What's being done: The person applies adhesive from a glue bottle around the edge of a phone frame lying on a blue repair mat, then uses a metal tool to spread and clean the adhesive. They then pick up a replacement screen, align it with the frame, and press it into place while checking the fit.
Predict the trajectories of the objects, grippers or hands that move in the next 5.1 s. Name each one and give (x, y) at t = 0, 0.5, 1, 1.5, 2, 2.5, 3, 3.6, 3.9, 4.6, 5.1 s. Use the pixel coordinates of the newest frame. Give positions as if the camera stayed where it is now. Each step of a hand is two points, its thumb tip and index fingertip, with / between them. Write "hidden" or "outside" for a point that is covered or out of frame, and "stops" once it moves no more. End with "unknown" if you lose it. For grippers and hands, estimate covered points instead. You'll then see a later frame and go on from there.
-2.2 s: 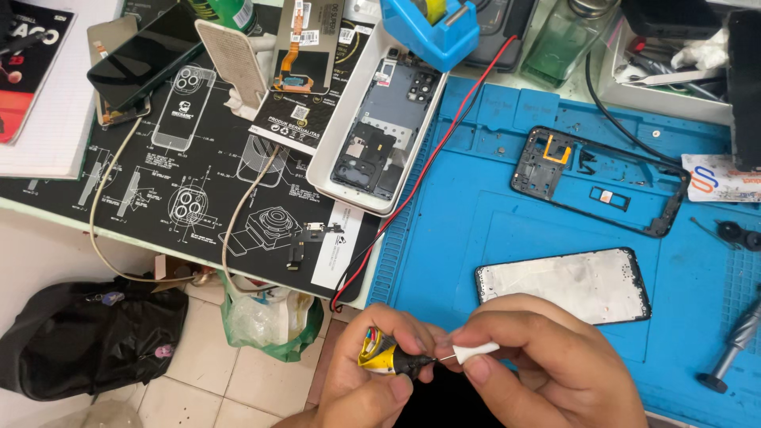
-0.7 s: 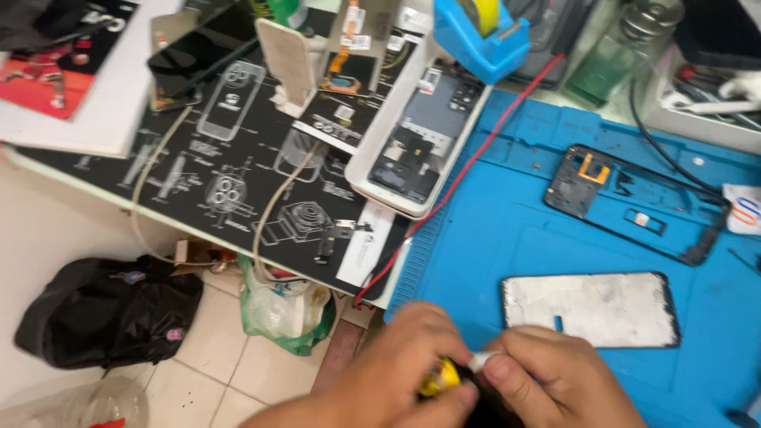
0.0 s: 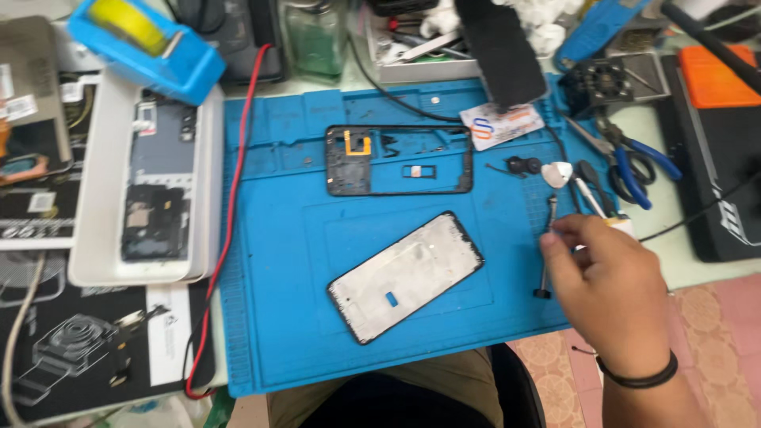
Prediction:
silver metal craft knife: (589, 197) (589, 197) (570, 192) (713, 151) (512, 261) (527, 360) (559, 380) (597, 403) (588, 279) (568, 269) (564, 262)
left hand: (146, 341)/(115, 330) (227, 329)/(210, 298) (252, 356)/(238, 320) (283, 371)/(256, 300) (291, 357)/(268, 291) (493, 365)/(454, 302) (388, 363)/(379, 349) outside/(440, 403) (507, 359)/(454, 273) (510, 383)/(451, 280) (510, 386)/(453, 282)
right hand: (546, 237)/(557, 225) (667, 227)/(685, 255) (580, 206)/(588, 200) (710, 155)/(720, 147) (490, 229)/(489, 234) (578, 284)/(566, 277) (390, 410)/(387, 394) (578, 414)/(594, 362) (543, 294)/(556, 276) (507, 255)/(517, 250) (502, 245)/(513, 242)

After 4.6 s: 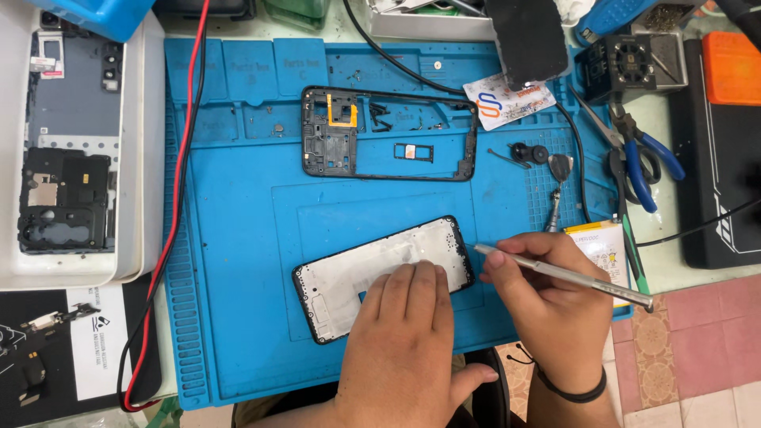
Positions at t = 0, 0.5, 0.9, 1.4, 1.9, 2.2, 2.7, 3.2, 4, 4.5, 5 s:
phone frame with silver plate: (383, 276) (385, 277) (385, 277) (385, 277) (386, 277) (386, 276) (386, 275) (386, 279) (386, 278) (379, 282) (364, 288)
silver metal craft knife: (564, 275) (561, 268) (562, 272) (552, 258) (562, 220) (561, 210) (547, 209) (520, 202) (464, 197) (402, 197) (363, 197)
left hand: (488, 384)/(436, 275) (489, 387)/(437, 277) (487, 386)/(439, 276) (489, 385)/(438, 278) (490, 383)/(438, 278) (489, 383)/(437, 275) (491, 381)/(437, 273) (494, 379)/(440, 271) (497, 375)/(444, 266) (495, 367)/(446, 265) (497, 368)/(455, 271)
right hand: (498, 252)/(508, 247) (494, 241)/(505, 238) (496, 243)/(510, 242) (490, 232)/(504, 231) (495, 215)/(502, 211) (495, 213)/(502, 206) (489, 216)/(491, 207) (469, 221)/(465, 207) (416, 230)/(411, 217) (360, 237)/(355, 222) (333, 250)/(331, 233)

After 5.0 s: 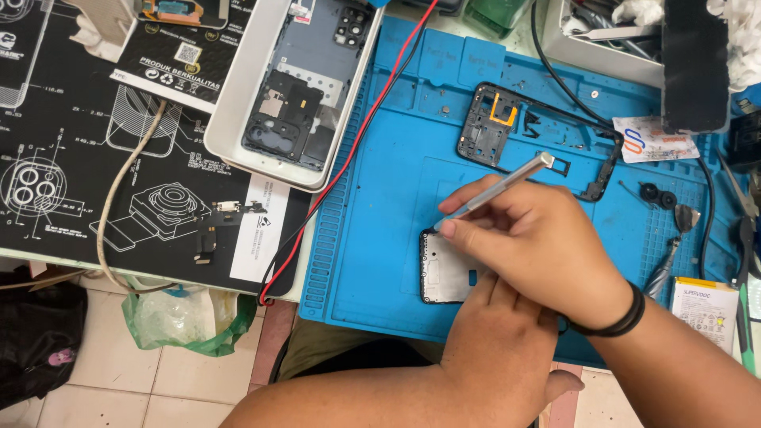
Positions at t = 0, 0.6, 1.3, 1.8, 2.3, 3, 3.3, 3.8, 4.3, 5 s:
phone frame with silver plate: (473, 271) (479, 266) (493, 258) (494, 262) (498, 263) (495, 267) stops
silver metal craft knife: (493, 191) (480, 248) (482, 310) (489, 321) (523, 324) (632, 324) (685, 325) (689, 326) (700, 311) (691, 272)
left hand: (565, 393)/(547, 288) (581, 387)/(578, 301) (585, 375)/(580, 312) (580, 408)/(584, 359) (447, 396)/(455, 259) (458, 374)/(447, 267) (462, 371)/(445, 267) stops
right hand: (452, 230)/(450, 216) (445, 260)/(443, 247) (450, 303)/(450, 281) (456, 324)/(450, 304) (466, 334)/(449, 315) (563, 331)/(535, 312) (603, 333)/(575, 306) (630, 331)/(586, 313) (613, 307)/(596, 288) (606, 280)/(618, 294)

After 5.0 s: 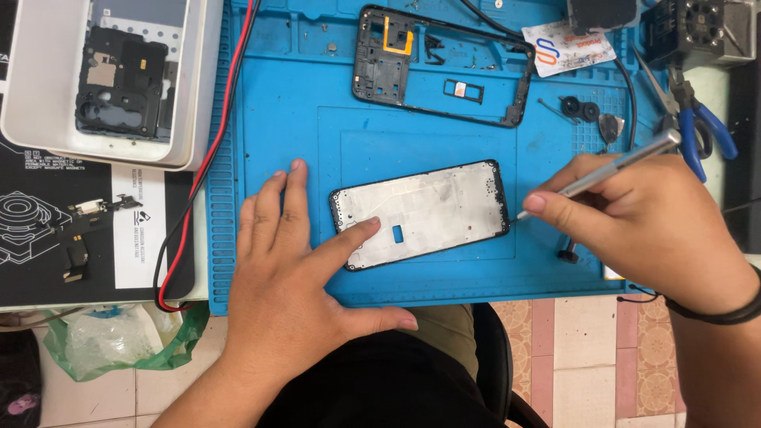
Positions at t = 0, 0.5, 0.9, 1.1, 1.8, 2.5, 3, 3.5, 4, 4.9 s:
silver metal craft knife: (599, 175) (634, 182) (633, 152) (607, 146) (593, 187) (602, 182) stops
replacement screen with orange flex cable: hidden outside outside outside outside outside outside (427, 195) (529, 307) (519, 303)
left hand: (409, 325)/(372, 228) (341, 275)/(318, 221) (279, 288)/(244, 264) (301, 310)/(276, 305) (192, 287)/(168, 280) outside outside (472, 300)/(349, 102) (448, 183)/(404, 99) (388, 174)/(396, 178)
right hand: (540, 205)/(554, 218) (616, 225)/(641, 220) (621, 184)/(641, 173) (610, 164)/(633, 153) (590, 128)/(596, 132) (604, 171)/(617, 162) unknown

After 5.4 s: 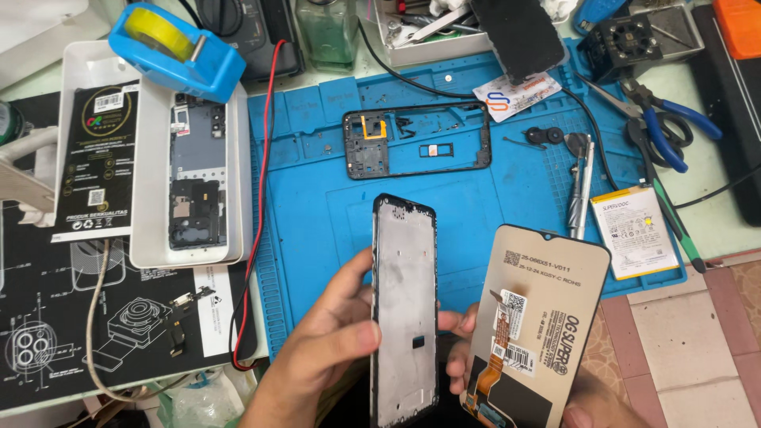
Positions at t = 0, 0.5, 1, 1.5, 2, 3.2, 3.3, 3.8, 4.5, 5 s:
phone frame with silver plate: (404, 311) (359, 288) (395, 298) (377, 293) (389, 292) (393, 282) (393, 283) (389, 280) (392, 281) (392, 273)
replacement screen with orange flex cable: (537, 327) (472, 303) (450, 290) (436, 305) (440, 306) (448, 303) (452, 296) (456, 290) (439, 293) (442, 284)
left hand: (368, 325)/(389, 250) (384, 379)/(340, 265) (416, 389)/(382, 272) (411, 380)/(373, 273) (423, 376)/(373, 270) (421, 357)/(388, 263) (419, 355)/(386, 261) (416, 352)/(385, 261) (422, 354)/(390, 265) (417, 341)/(383, 255)
right hand: (573, 406)/(470, 300) (496, 398)/(481, 279) (474, 385)/(465, 272) (473, 393)/(466, 265) (476, 388)/(480, 252) (487, 379)/(497, 247) (490, 374)/(498, 244) (495, 367)/(491, 245) (474, 374)/(490, 239) (479, 363)/(494, 238)

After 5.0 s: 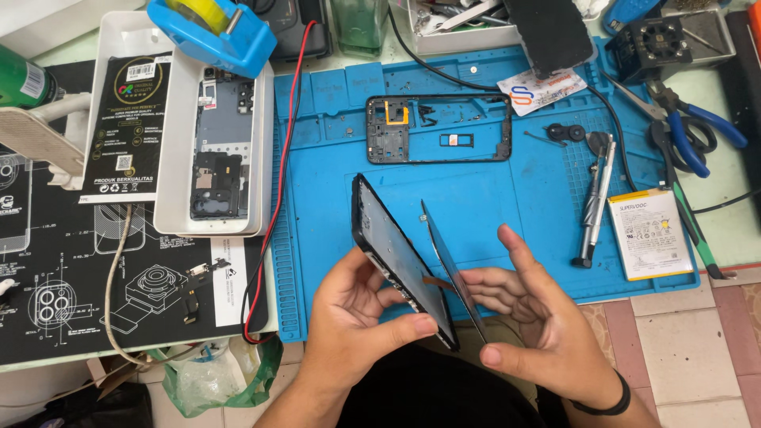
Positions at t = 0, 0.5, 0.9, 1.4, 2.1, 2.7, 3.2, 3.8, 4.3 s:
phone frame with silver plate: (402, 262) (433, 256) (427, 263) (434, 269) (431, 284) (417, 290) (410, 291) (412, 295) (412, 302)
replacement screen with orange flex cable: (453, 272) (478, 267) (472, 274) (467, 280) (469, 285) (456, 296) (450, 300) (451, 308) (448, 317)
left hand: (425, 326)/(396, 240) (456, 329)/(414, 234) (451, 338)/(412, 239) (461, 346)/(428, 244) (460, 366)/(443, 263) (452, 377)/(444, 271) (450, 375)/(443, 277) (448, 379)/(443, 282) (445, 383)/(445, 290)
right hand: (484, 352)/(507, 232) (501, 345)/(517, 226) (496, 352)/(522, 228) (491, 356)/(524, 230) (484, 365)/(486, 291) (475, 373)/(472, 306) (470, 373)/(468, 310) (470, 377)/(467, 313) (470, 383)/(461, 323)

